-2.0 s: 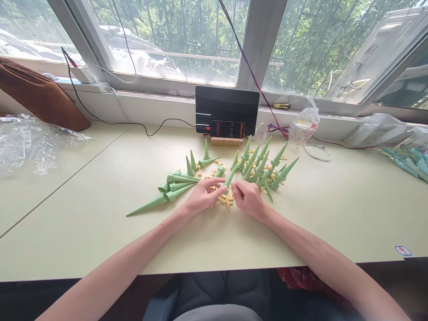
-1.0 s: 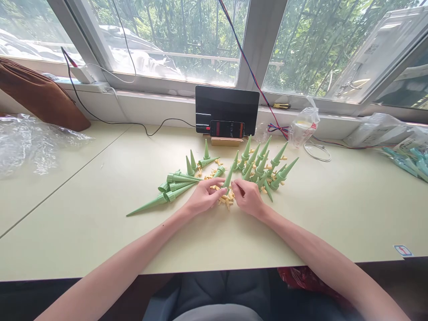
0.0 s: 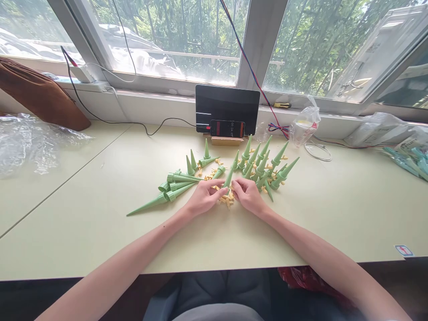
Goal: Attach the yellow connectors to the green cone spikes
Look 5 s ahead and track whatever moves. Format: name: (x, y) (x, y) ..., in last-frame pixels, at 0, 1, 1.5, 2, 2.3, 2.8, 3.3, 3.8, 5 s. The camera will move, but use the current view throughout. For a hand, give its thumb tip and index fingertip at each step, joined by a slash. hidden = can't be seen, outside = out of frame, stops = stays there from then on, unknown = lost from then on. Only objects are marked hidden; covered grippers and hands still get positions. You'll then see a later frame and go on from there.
left hand: (230, 190)/(232, 186) (230, 192)/(232, 193) (229, 191)/(233, 184) (229, 191)/(232, 183) (230, 192)/(235, 188) (231, 192)/(233, 195) (231, 189)/(233, 186) (229, 185)/(230, 186) (231, 190)/(233, 199)

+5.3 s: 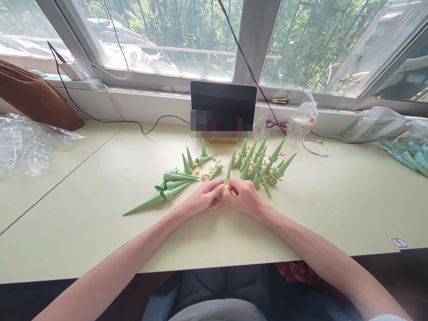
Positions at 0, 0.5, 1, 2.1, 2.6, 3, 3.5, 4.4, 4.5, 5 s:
green cone spike: (228, 176) (227, 175) (226, 176) (226, 176) (227, 175) (226, 171) (213, 164) (218, 173) stops
yellow connector: (231, 189) (230, 188) (231, 190) (231, 190) (231, 188) (231, 182) (219, 170) (222, 180) stops
left hand: (227, 186)/(232, 192) (227, 185)/(232, 184) (228, 188)/(229, 187) (229, 187)/(229, 188) (229, 187)/(230, 186) (228, 185)/(228, 179) (218, 173)/(213, 170) (221, 182)/(217, 180) stops
right hand: (225, 187)/(234, 194) (225, 186)/(234, 194) (228, 187)/(232, 196) (227, 187)/(234, 197) (228, 187)/(236, 195) (226, 182)/(234, 192) (230, 178)/(230, 182) (228, 182)/(226, 181) stops

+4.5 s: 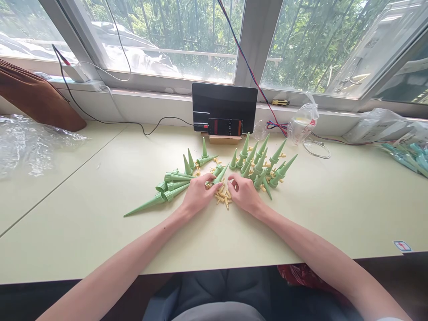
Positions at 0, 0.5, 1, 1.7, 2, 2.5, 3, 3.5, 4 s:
left hand: (222, 183)/(218, 182) (222, 183)/(216, 180) (217, 178)/(214, 181) (209, 175)/(210, 174) (211, 181)/(211, 177) stops
right hand: (229, 183)/(227, 182) (229, 184)/(227, 185) (229, 182)/(227, 185) (234, 175)/(233, 179) (237, 174)/(240, 185) (235, 174)/(243, 188) (234, 175)/(243, 189) stops

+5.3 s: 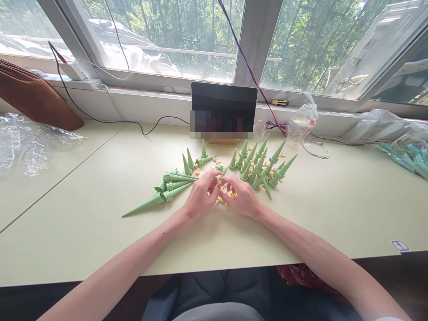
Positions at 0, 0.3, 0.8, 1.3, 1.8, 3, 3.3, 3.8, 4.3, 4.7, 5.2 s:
left hand: (219, 185)/(223, 176) (221, 184)/(224, 178) (221, 185)/(223, 180) (221, 183)/(223, 185) (218, 182)/(219, 181) (218, 184)/(216, 179) (218, 183)/(215, 177) (221, 180)/(212, 176) (221, 180)/(212, 176) (222, 183)/(214, 178) (224, 185)/(219, 171)
right hand: (222, 191)/(219, 183) (222, 191)/(217, 185) (228, 181)/(228, 177) (228, 181)/(226, 178) (228, 180)/(225, 181) (231, 178)/(228, 180) (232, 177)/(230, 179) (232, 177)/(230, 178) (232, 178)/(230, 179) (230, 179)/(229, 178) (228, 180)/(228, 178)

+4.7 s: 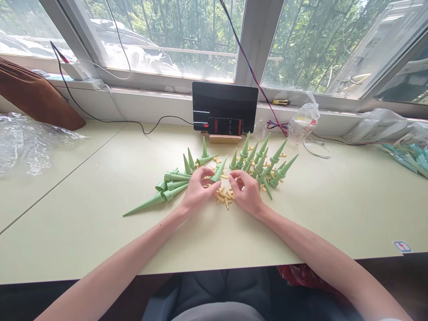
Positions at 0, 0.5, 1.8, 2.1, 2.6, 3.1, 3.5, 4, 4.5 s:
left hand: (223, 183)/(215, 177) (225, 185)/(220, 170) (224, 183)/(222, 175) (225, 184)/(223, 176) stops
right hand: (231, 178)/(229, 178) (229, 180)/(228, 178) (226, 183)/(225, 181) (226, 182)/(226, 182) (226, 182)/(226, 183) (227, 180)/(227, 186) (225, 183)/(226, 181) (227, 181)/(228, 188) (226, 182)/(227, 188)

